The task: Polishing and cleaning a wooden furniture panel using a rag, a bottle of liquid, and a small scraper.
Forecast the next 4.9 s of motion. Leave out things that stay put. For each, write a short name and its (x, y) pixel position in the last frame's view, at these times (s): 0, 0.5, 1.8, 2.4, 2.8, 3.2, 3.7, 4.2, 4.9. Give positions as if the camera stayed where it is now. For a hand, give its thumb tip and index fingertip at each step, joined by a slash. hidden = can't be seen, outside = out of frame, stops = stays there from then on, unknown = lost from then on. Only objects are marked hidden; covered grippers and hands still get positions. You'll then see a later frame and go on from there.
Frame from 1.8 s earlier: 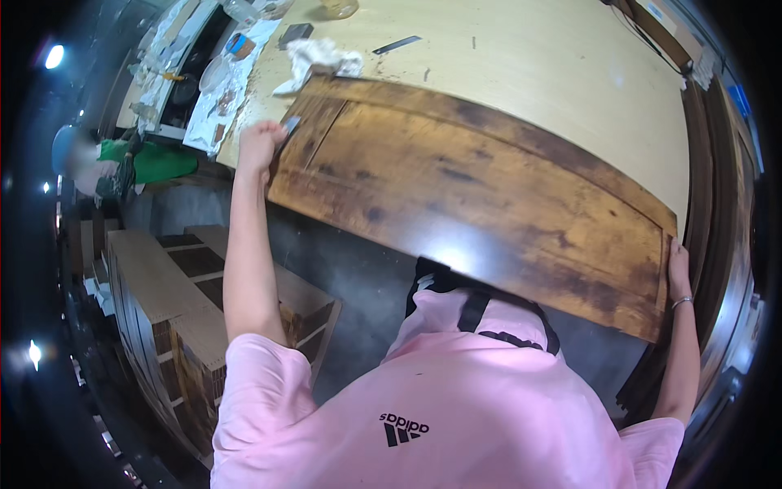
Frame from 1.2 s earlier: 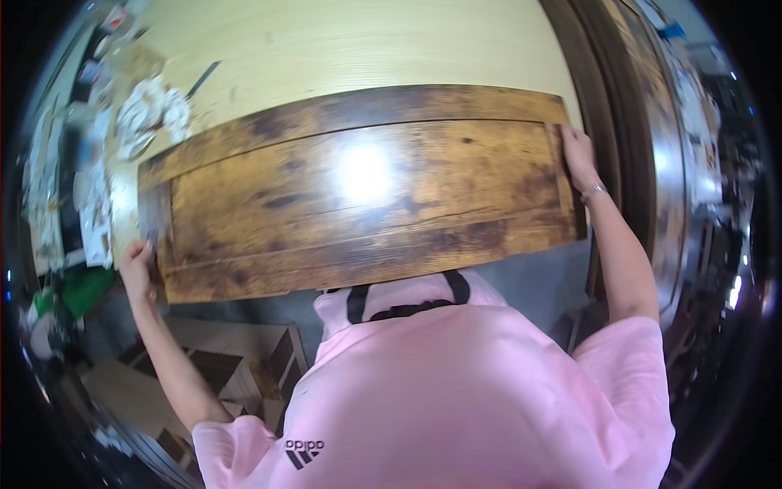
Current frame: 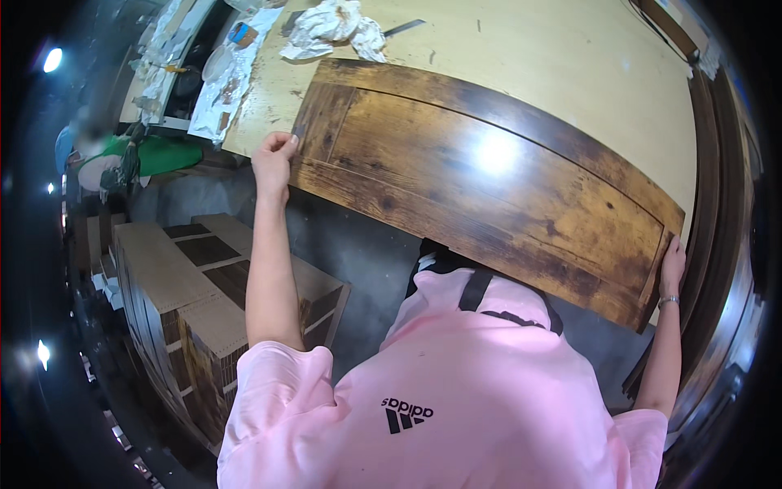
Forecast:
dark wooden furniture panel: (489, 181) (493, 189) (510, 116) (509, 129) (513, 131) (509, 125) (499, 130) (495, 127) (488, 121)
small metal scraper blade: (298, 133) (285, 106) hidden hidden hidden hidden hidden hidden hidden
left hand: (295, 137)/(296, 140) (285, 105)/(285, 105) (247, 106)/(248, 105) (250, 89)/(251, 89) (252, 91)/(252, 92) (250, 90)/(251, 92) (240, 90)/(237, 92) (333, 130)/(337, 125) (336, 131)/(349, 125)
right hand: (677, 235)/(671, 241) (689, 246)/(680, 252) (748, 274)/(744, 258) (750, 287)/(747, 270) (747, 289)/(743, 273) (744, 278)/(741, 263) (738, 271)/(735, 254) unknown

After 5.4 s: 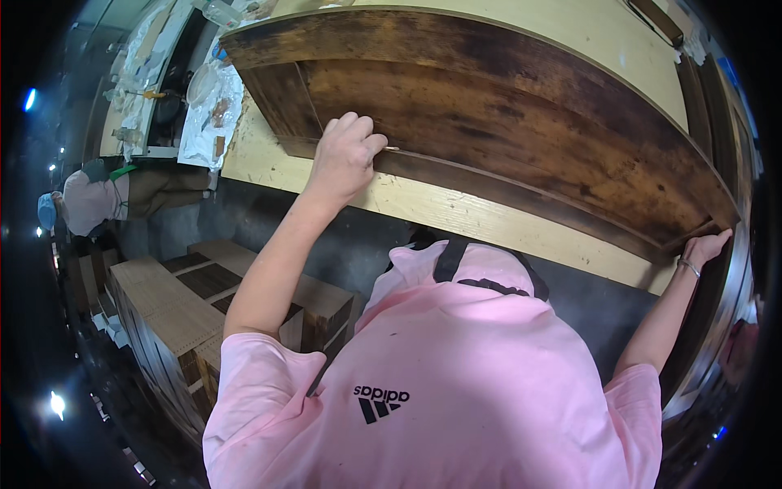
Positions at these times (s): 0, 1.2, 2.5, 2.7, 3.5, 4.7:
dark wooden furniture panel: (489, 122) (484, 125) (476, 120) (425, 127) (449, 115) (468, 124)
thin cotton swab stick: (390, 149) (384, 147) outside (370, 16) (210, 119) (217, 119)
left hand: (372, 148)/(378, 145) (363, 146)/(371, 142) (331, 11)/(332, 10) (343, 25)/(342, 27) (208, 126)/(209, 125) (213, 127)/(215, 125)
right hand: (730, 230)/(722, 219) (731, 236)/(721, 226) (745, 253)/(745, 251) (698, 128)/(701, 99) (604, 139)/(639, 119) (630, 150)/(659, 134)

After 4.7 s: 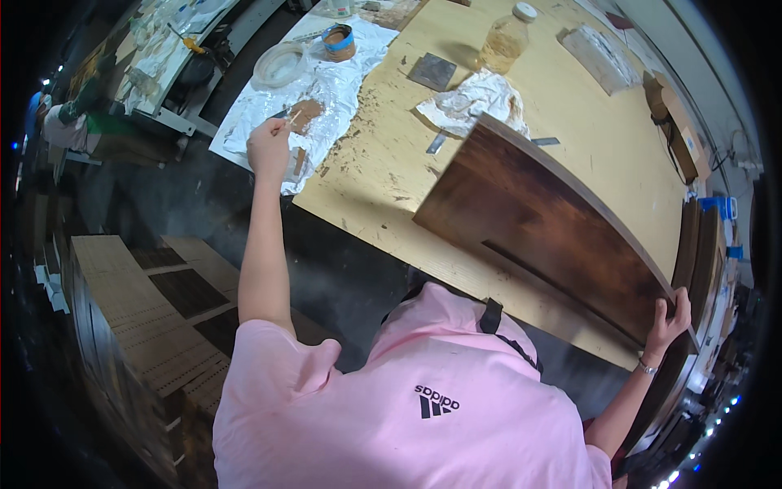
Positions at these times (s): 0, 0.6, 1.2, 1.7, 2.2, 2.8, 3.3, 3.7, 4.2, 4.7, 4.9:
dark wooden furniture panel: (556, 238) (570, 238) (579, 246) (582, 249) (581, 250) (563, 235) (558, 273) (556, 291) (596, 267) (601, 269) (604, 272)
stained white rag: (479, 101) (479, 101) (479, 101) (479, 101) (479, 101) (479, 101) (479, 101) (486, 119) (463, 209) (496, 244) (511, 253)
thin cotton swab stick: (292, 119) (517, 263) (521, 260) (516, 257) (521, 261) (372, 165) hidden hidden hidden hidden hidden
left hand: (284, 127)/(284, 125) (492, 259)/(508, 257) (499, 258)/(518, 257) (495, 254)/(513, 253) (501, 256)/(516, 256) (375, 182)/(379, 174) (438, 113)/(446, 89) (432, 109)/(434, 91) (377, 241)/(373, 200) (499, 266)/(505, 252) (525, 267)/(518, 262)
right hand: (661, 299)/(677, 290) (655, 274)/(672, 274) (650, 253)/(666, 256) (650, 252)/(666, 256) (651, 256)/(666, 262) (654, 269)/(672, 270) (644, 320)/(658, 328) (640, 328)/(655, 334) (649, 285)/(667, 295) (650, 259)/(666, 269) (650, 252)/(666, 258)

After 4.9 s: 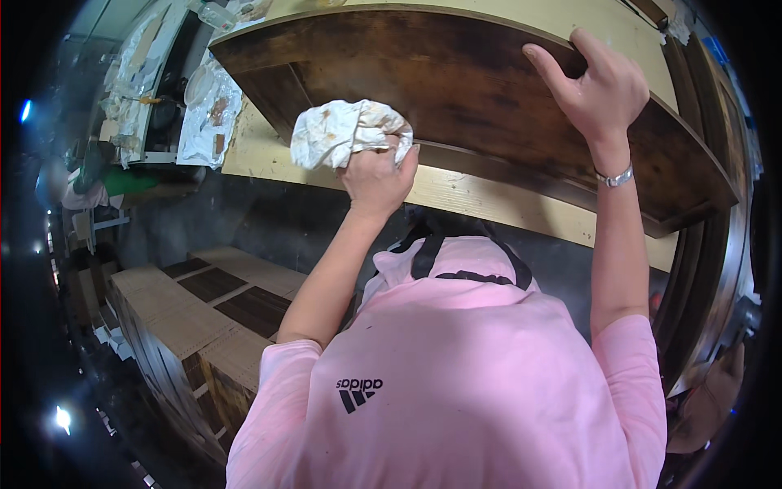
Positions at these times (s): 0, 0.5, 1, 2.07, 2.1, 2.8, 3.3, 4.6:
dark wooden furniture panel: (470, 104) (495, 97) (500, 100) (470, 92) (472, 93) (476, 92) (478, 90) (458, 79)
stained white rag: (348, 132) (359, 124) (321, 131) (362, 130) (357, 130) (379, 165) (451, 152) (475, 165)
left hand: (407, 146)/(395, 143) (401, 138)/(391, 141) (340, 133)/(334, 131) (393, 154)/(401, 144) (395, 155)/(405, 144) (353, 148)/(358, 138) (480, 171)/(492, 158) (295, 139)/(294, 134)
right hand: (528, 49)/(575, 52) (531, 42)/(580, 63) (530, 48)/(577, 62) (524, 50)/(578, 67) (525, 52)/(579, 68) (524, 45)/(575, 58) (529, 35)/(573, 42) (538, 23)/(571, 38)

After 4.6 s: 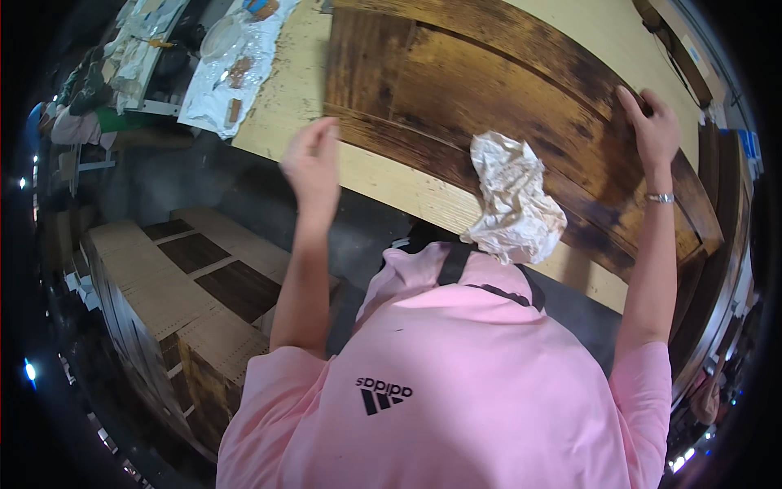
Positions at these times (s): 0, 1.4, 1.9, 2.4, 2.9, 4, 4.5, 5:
dark wooden furniture panel: (519, 110) (523, 124) (521, 136) (524, 132) (528, 131) (521, 129) stops
small metal scraper blade: hidden (315, 45) (493, 160) (426, 120) (445, 148) stops
left hand: (332, 131)/(332, 124) (305, 55)/(306, 59) (481, 168)/(478, 170) (418, 138)/(421, 127) (418, 147)/(438, 140) (425, 154)/(439, 147) (415, 146)/(437, 143) (417, 146)/(437, 141)
right hand: (619, 89)/(638, 109) (643, 99)/(649, 113) (630, 81)/(643, 117) (636, 104)/(647, 120) (635, 104)/(647, 124) (626, 93)/(635, 106) stops

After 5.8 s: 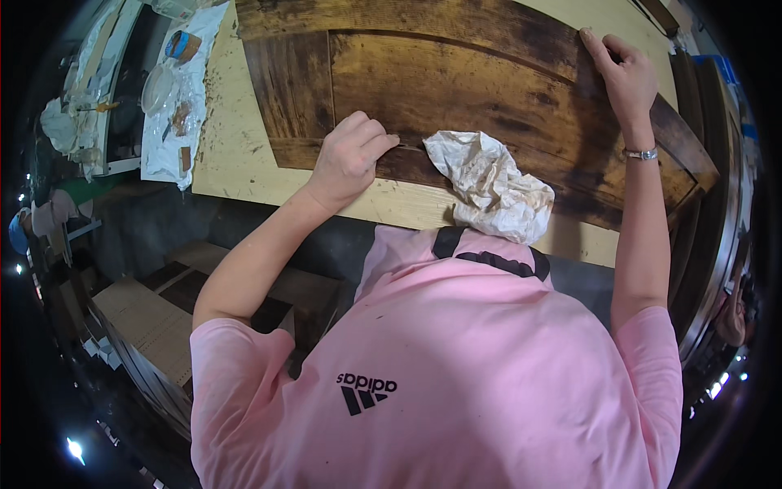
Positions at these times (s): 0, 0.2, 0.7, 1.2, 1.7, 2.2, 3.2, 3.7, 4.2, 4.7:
right hand: (581, 33)/(606, 65) (580, 34)/(606, 65) (581, 37)/(601, 52) (576, 33)/(599, 55) (575, 31)/(602, 61) (573, 31)/(594, 49) (573, 30)/(588, 41) (568, 29)/(586, 50) stops

